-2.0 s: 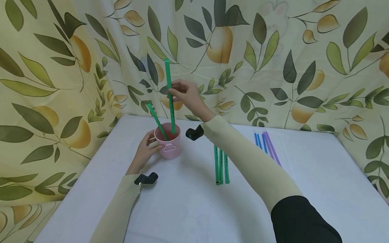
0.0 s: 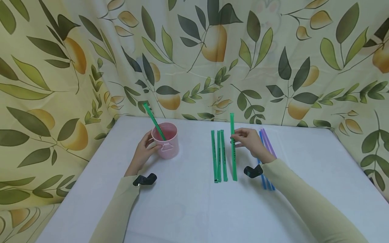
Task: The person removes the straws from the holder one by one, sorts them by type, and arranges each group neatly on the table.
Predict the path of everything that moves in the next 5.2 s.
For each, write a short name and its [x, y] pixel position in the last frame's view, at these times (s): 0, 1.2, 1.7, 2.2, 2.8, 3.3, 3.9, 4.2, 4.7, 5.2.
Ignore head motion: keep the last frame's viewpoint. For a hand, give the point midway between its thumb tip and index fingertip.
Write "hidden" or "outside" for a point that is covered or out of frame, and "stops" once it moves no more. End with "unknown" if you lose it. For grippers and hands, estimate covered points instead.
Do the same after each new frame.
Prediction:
green wrapped straw: [233, 147] [229, 153] [230, 154] [228, 159] stops
right hand: [239, 134] [236, 142] [237, 143] [238, 142] [234, 133] [225, 126] [203, 116] [191, 110] [174, 108] [163, 118]

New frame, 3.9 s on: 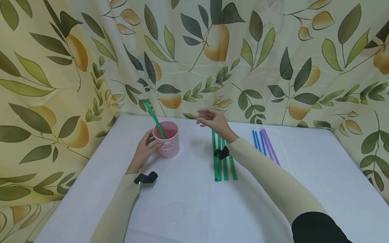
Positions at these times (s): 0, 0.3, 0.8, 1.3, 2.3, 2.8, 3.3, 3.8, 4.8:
green wrapped straw: [156, 121] [156, 121] [156, 121] [156, 121] [151, 123] [153, 115] [159, 105] [172, 98] [211, 125]
right hand: [204, 116] [193, 109] [175, 106] [165, 117] [159, 123] [160, 115] [164, 98] [177, 91] [217, 114]

